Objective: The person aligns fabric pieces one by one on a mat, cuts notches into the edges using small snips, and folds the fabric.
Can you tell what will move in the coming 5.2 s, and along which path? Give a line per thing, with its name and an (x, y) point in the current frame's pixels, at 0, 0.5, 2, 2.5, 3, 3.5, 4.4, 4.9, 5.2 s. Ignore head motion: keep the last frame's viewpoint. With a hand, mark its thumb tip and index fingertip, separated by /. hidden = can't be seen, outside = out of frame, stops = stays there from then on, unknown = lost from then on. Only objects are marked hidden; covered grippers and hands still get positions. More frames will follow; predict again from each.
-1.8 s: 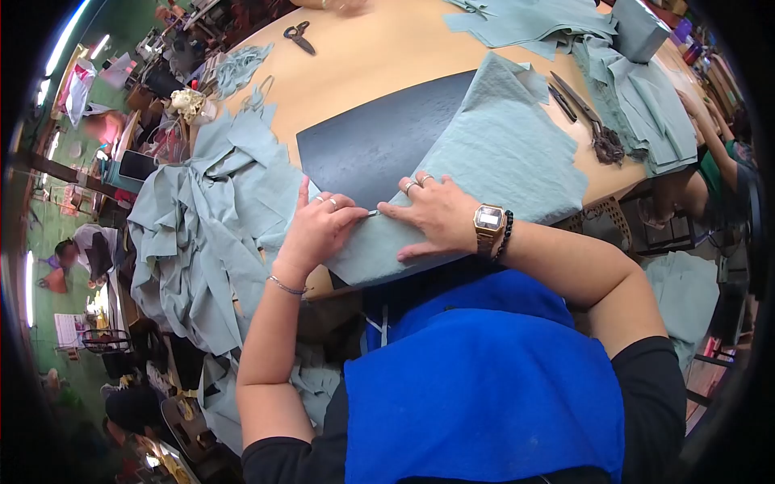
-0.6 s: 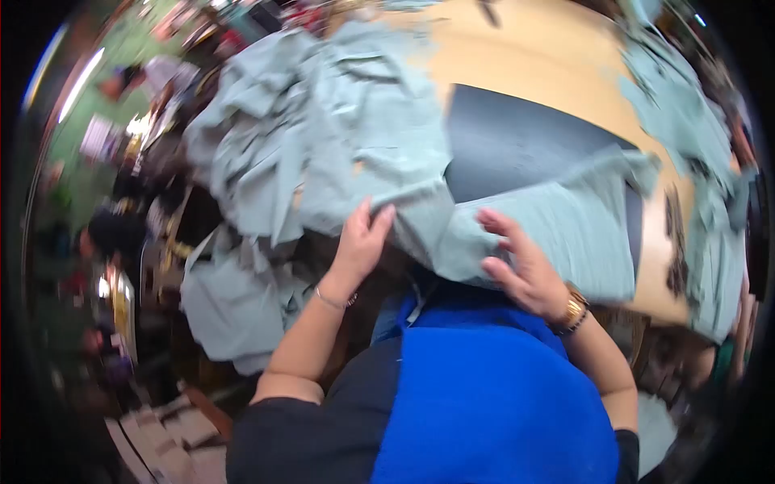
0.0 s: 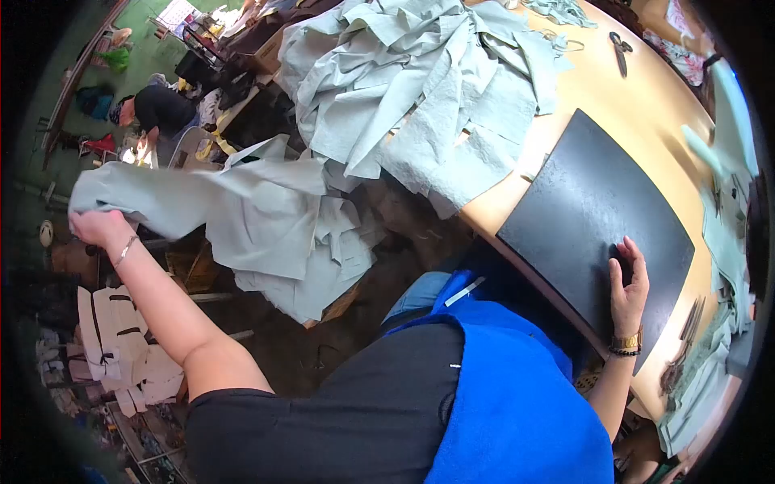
pale green fabric piece: (212, 203) (275, 218) (290, 210) stops
pale green fabric piece: hidden hidden (416, 12) (591, 128) (612, 194) (652, 249) (661, 272) (663, 382) (712, 294)
left hand: (78, 201)/(84, 196) (301, 193)/(289, 190) (408, 2)/outside (628, 210)/(634, 213) (552, 221)/(576, 167) (523, 147)/(548, 112) (522, 136)/(513, 86) (569, 312)/(587, 309) (584, 164)/(589, 170)
right hand: (615, 261)/(626, 237) (614, 264)/(624, 245) (617, 263)/(622, 253) (640, 260)/(647, 238) (661, 257)/(673, 249) (687, 341)/(693, 342) (694, 336)/(692, 316) (690, 439)/(705, 415) unknown

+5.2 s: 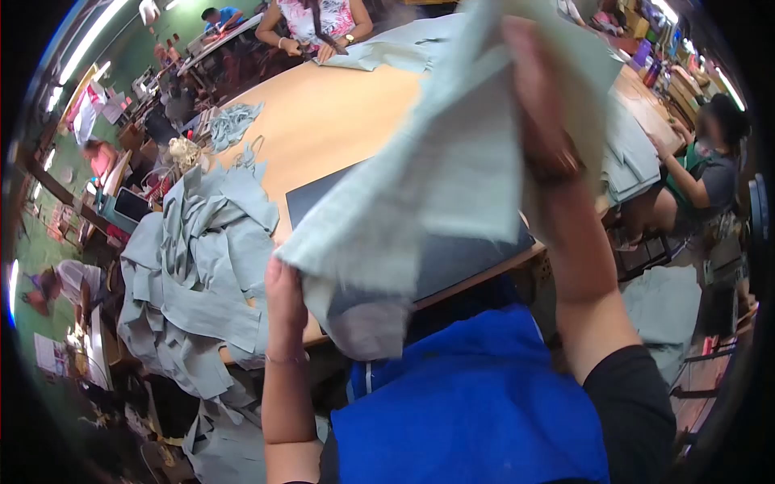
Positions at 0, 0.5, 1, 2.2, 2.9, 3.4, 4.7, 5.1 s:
pale green fabric piece: (454, 157) (395, 174) (393, 161) (385, 173) (380, 176) (382, 176) (406, 157) (409, 152)
small black thread snips: (517, 148) (517, 148) (518, 151) (398, 249) (376, 244) (375, 247) (477, 202) (464, 196)
left hand: (291, 247)/(302, 242) (322, 230)/(313, 214) (341, 247)/(331, 232) (324, 242)/(322, 239) (329, 249)/(316, 233) (330, 249)/(320, 235) (426, 194)/(422, 192) (421, 187)/(417, 187)
right hand: (506, 36)/(489, 25) (419, 189)/(415, 166) (517, 160)/(519, 147) (385, 234)/(370, 256) (365, 233)/(359, 257) (362, 236)/(359, 259) (475, 193)/(460, 201) (462, 187)/(447, 194)

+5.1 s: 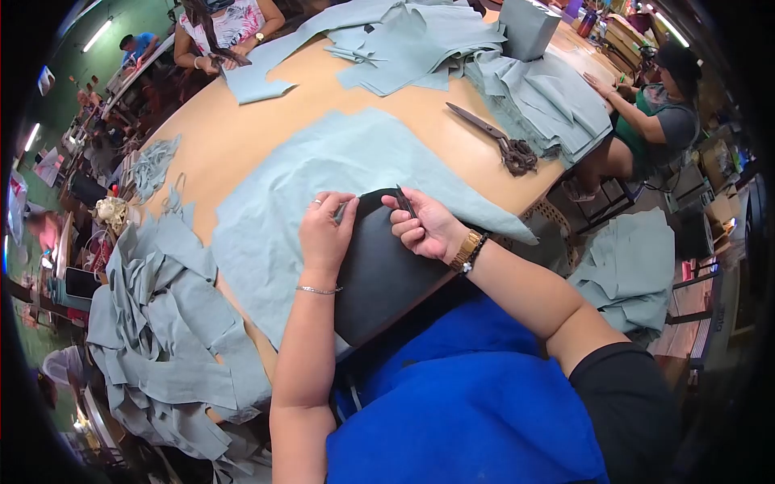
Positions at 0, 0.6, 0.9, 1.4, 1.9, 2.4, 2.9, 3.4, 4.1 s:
pale green fabric piece: (333, 163) (330, 162) (329, 164) (327, 165) (325, 163) (311, 173) (268, 232) (325, 288) (322, 272)
small black thread snips: (404, 202) (402, 201) (403, 205) (401, 203) (403, 208) (454, 134) (477, 142) stops
left hand: (354, 200)/(351, 200) (352, 200)/(348, 200) (352, 199)/(348, 199) (354, 200)/(351, 200) (353, 200)/(349, 201) (354, 219)/(350, 202) (265, 179)/(228, 187) (366, 311)/(325, 276) (389, 243)/(384, 232)
right hand: (401, 187)/(386, 200) (401, 186)/(386, 199) (400, 190)/(386, 203) (400, 189)/(386, 200) (400, 192)/(386, 206) (450, 134)/(445, 148) (372, 259)/(366, 219) (444, 165)/(435, 157) (412, 220)/(402, 219)

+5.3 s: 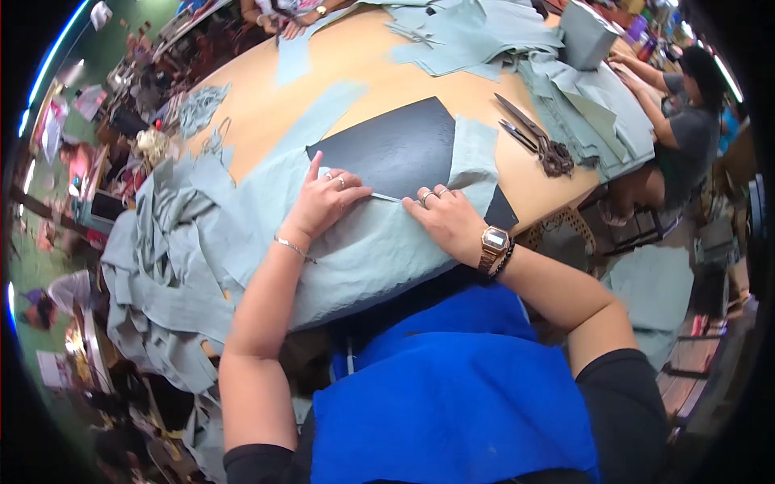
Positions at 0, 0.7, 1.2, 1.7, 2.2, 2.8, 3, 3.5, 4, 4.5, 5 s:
pale green fabric piece: (351, 248) (364, 247) (380, 243) (427, 216) (428, 227) (422, 231) (412, 240) (408, 244) (401, 249) (402, 244) (393, 246)
left hand: (356, 195)/(367, 194) (355, 194)/(364, 191) (322, 238)/(304, 209) (399, 244)/(376, 213) (372, 202)/(374, 193) (370, 203)/(371, 195) (359, 217)/(362, 212) (358, 221)/(358, 215) (339, 230)/(337, 226) (318, 236)/(324, 234) (311, 235)/(315, 233)
right hand: (426, 216)/(409, 199) (417, 204)/(390, 193) (472, 186)/(471, 183) (417, 161)/(407, 145) (412, 165)/(400, 152) (396, 203)/(386, 170) (395, 214)/(383, 178) (380, 231)/(370, 192) (375, 248)/(360, 214) (373, 266)/(349, 222) (361, 278)/(338, 225)

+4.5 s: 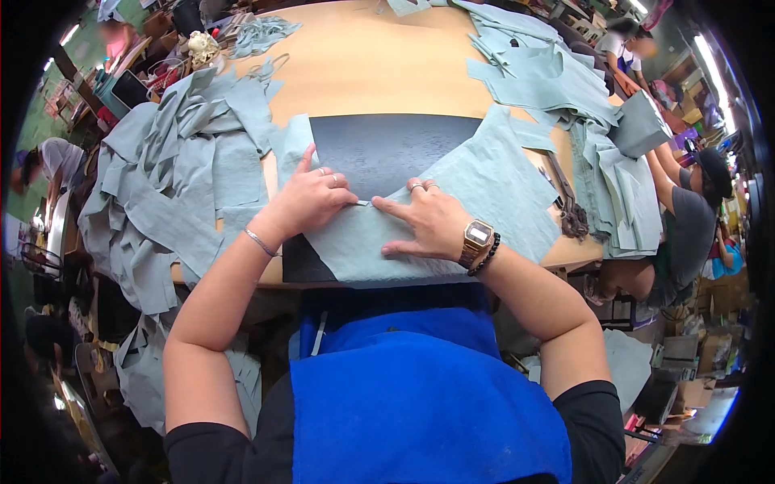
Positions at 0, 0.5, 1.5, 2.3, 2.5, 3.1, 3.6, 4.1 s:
pale green fabric piece: (406, 242) (396, 241) (132, 337) (157, 372) stops
pale green fabric piece: hidden hidden (153, 204) (153, 204) (153, 204) (227, 104) (407, 171) (415, 207)
left hand: (341, 202)/(348, 202) (334, 198)/(339, 197) (64, 387)/(62, 364) (137, 331)/(133, 331) (114, 238)/(114, 240) (198, 79)/(205, 70) (313, 235)/(330, 209) (345, 290)/(372, 264)
right hand: (387, 252)/(379, 201) (372, 258)/(366, 200) (418, 200)/(413, 177) (412, 209)/(412, 187) (411, 206)/(412, 185) (414, 201)/(416, 177) (464, 171)/(473, 144) (464, 169)/(468, 150)

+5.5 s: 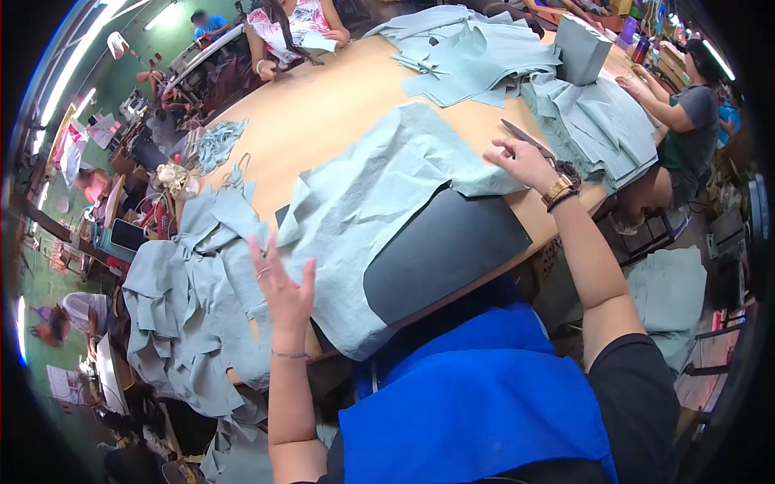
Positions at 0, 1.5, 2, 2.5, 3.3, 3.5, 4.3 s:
pale green fabric piece: (375, 194) (361, 174) (356, 183) (354, 187) (360, 187) (368, 194) (363, 173)
small black thread snips: hidden (408, 209) (370, 262) (367, 264) (379, 273) (395, 222) (436, 200)
left hand: (310, 261)/(272, 233) (330, 267)/(329, 255) (324, 271)/(320, 256) (323, 272)/(322, 258) (333, 288)/(328, 273) (298, 319)/(268, 297) (391, 202)/(387, 200)
right hand: (486, 157)/(497, 145) (393, 207)/(388, 207) (354, 252)/(351, 276) (354, 253)/(351, 277) (364, 262)/(374, 284) (388, 248)/(396, 221) (431, 185)/(417, 198)

